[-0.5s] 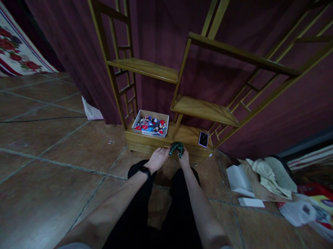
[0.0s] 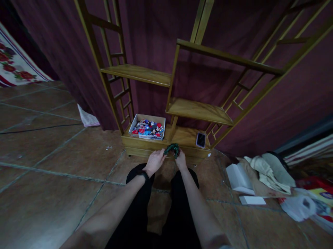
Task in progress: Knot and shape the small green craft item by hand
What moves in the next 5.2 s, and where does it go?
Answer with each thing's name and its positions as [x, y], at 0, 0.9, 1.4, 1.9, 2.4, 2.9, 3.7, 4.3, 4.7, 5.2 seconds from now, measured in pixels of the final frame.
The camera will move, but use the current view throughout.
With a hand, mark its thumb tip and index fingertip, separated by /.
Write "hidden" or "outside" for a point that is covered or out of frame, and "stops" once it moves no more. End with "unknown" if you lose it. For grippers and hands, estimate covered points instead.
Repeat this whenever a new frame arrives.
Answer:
small green corded craft item: [173, 149] [168, 147] [167, 144] [166, 144] [167, 144] [167, 144] [168, 145] [169, 146] [169, 148] [170, 152]

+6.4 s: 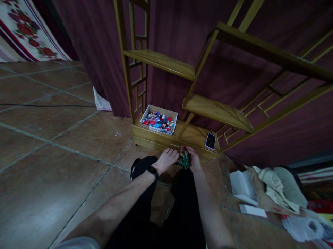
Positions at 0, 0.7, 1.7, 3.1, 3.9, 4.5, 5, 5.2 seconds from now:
small green corded craft item: [185, 159] [180, 145] [180, 142] stops
left hand: [176, 158]/[178, 157] [179, 155]/[176, 155] [178, 150]/[176, 151] [177, 148]/[177, 148] [176, 147]/[177, 147] stops
right hand: [188, 151]/[187, 148] [186, 151]/[186, 151] [184, 150]/[184, 151] [182, 152]/[180, 152] [183, 150]/[182, 149] [184, 150]/[185, 149] stops

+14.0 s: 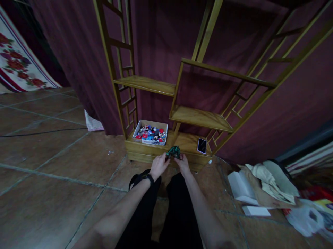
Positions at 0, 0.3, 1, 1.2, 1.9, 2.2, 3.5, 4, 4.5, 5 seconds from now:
small green corded craft item: [174, 151] [178, 156] [181, 161] [181, 162] [175, 153] [173, 151] [173, 152] [173, 152] [172, 150] [171, 150]
left hand: [170, 160]/[168, 158] [172, 163]/[172, 159] [170, 169]/[175, 161] [171, 169]/[175, 161] [174, 162]/[171, 162] [173, 160]/[170, 161] [173, 162]/[169, 160] [173, 161]/[169, 161] [171, 159]/[169, 161] [170, 158]/[169, 161]
right hand: [176, 159]/[178, 154] [176, 161]/[177, 157] [180, 163]/[180, 159] [181, 164]/[181, 159] [176, 160]/[175, 159] stops

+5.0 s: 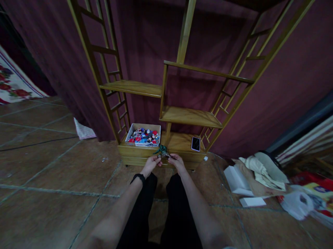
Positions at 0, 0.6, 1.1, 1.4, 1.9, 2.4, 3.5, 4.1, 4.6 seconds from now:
small green corded craft item: [162, 150] [162, 150] [161, 151] [162, 152] [164, 152] [166, 153] [163, 155] [166, 153] [168, 153]

